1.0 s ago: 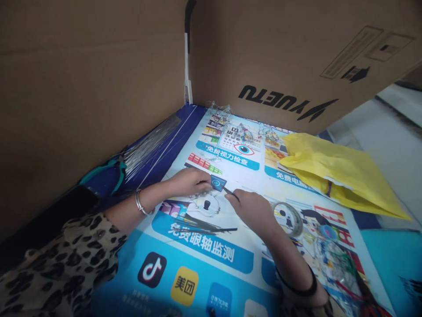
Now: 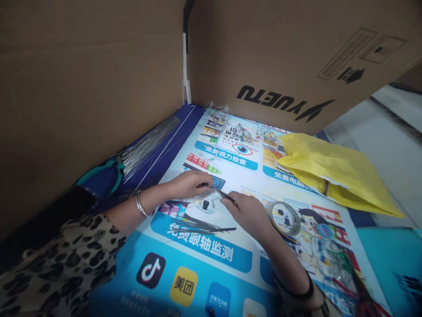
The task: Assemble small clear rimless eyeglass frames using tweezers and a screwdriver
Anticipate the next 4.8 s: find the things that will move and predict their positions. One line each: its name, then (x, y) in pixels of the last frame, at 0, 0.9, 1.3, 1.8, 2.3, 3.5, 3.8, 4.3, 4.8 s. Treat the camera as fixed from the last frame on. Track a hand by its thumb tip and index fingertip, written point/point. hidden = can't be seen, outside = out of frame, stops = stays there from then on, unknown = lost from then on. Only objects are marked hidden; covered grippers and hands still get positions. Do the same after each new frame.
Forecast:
left hand: (212, 190)/(210, 191) (212, 183)/(210, 186) (211, 180)/(209, 182) (208, 192)/(209, 188) (207, 190)/(209, 187) (203, 187)/(199, 188) (208, 190)/(205, 187) (207, 192)/(209, 192) (205, 190)/(204, 191)

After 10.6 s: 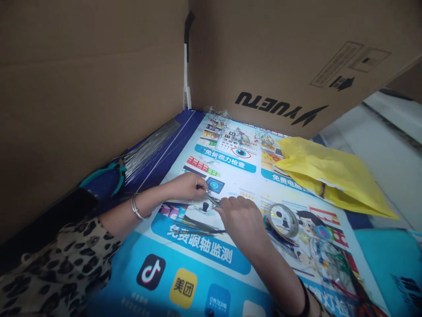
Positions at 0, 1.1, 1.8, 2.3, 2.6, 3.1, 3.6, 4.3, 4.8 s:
small dark metal pliers: (215, 201) (222, 199) (225, 196) (223, 195) (230, 191) (220, 195) stops
thin wire eyeglass frame piece: (208, 192) (211, 190) (213, 189) (208, 183) (210, 182) (211, 190) stops
left hand: (204, 194)/(206, 197) (206, 194)/(208, 197) (210, 193)/(208, 196) (206, 187)/(207, 188) (208, 188)/(207, 190) (206, 194)/(208, 195) stops
right hand: (218, 209)/(224, 210) (220, 204)/(227, 206) (223, 200)/(226, 200) (222, 199)/(225, 196) (227, 195)/(229, 192) (222, 200)/(225, 195) stops

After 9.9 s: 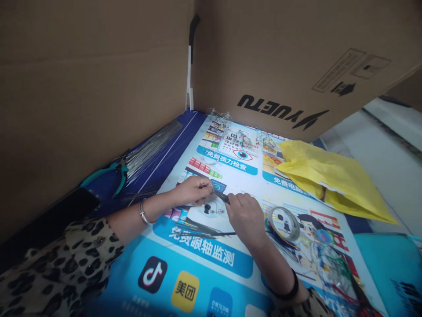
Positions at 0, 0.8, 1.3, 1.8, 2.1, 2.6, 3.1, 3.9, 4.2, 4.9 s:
small dark metal pliers: (223, 197) (224, 197) (226, 196) (227, 195) (231, 194) (235, 191) (221, 199) (223, 197) stops
right hand: (226, 203)/(228, 197) (226, 202)/(228, 199) (229, 201)/(231, 198) (230, 201)/(232, 197) (230, 198)/(233, 195) (231, 195)/(233, 194) (226, 203)/(226, 197) (232, 203)/(229, 194) stops

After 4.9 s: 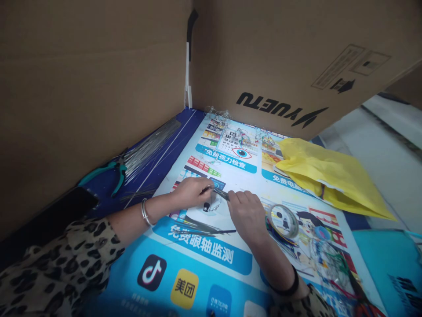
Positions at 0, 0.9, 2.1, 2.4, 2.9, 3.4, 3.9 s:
small dark metal pliers: (223, 194) (222, 195) (223, 195) (227, 192) (227, 193) (230, 194) (232, 194)
left hand: (207, 191)/(210, 195) (207, 191)/(209, 194) (207, 186)/(209, 189) (207, 184)/(207, 186) (208, 187)/(208, 190) (209, 189)/(209, 192) (209, 189)/(212, 189)

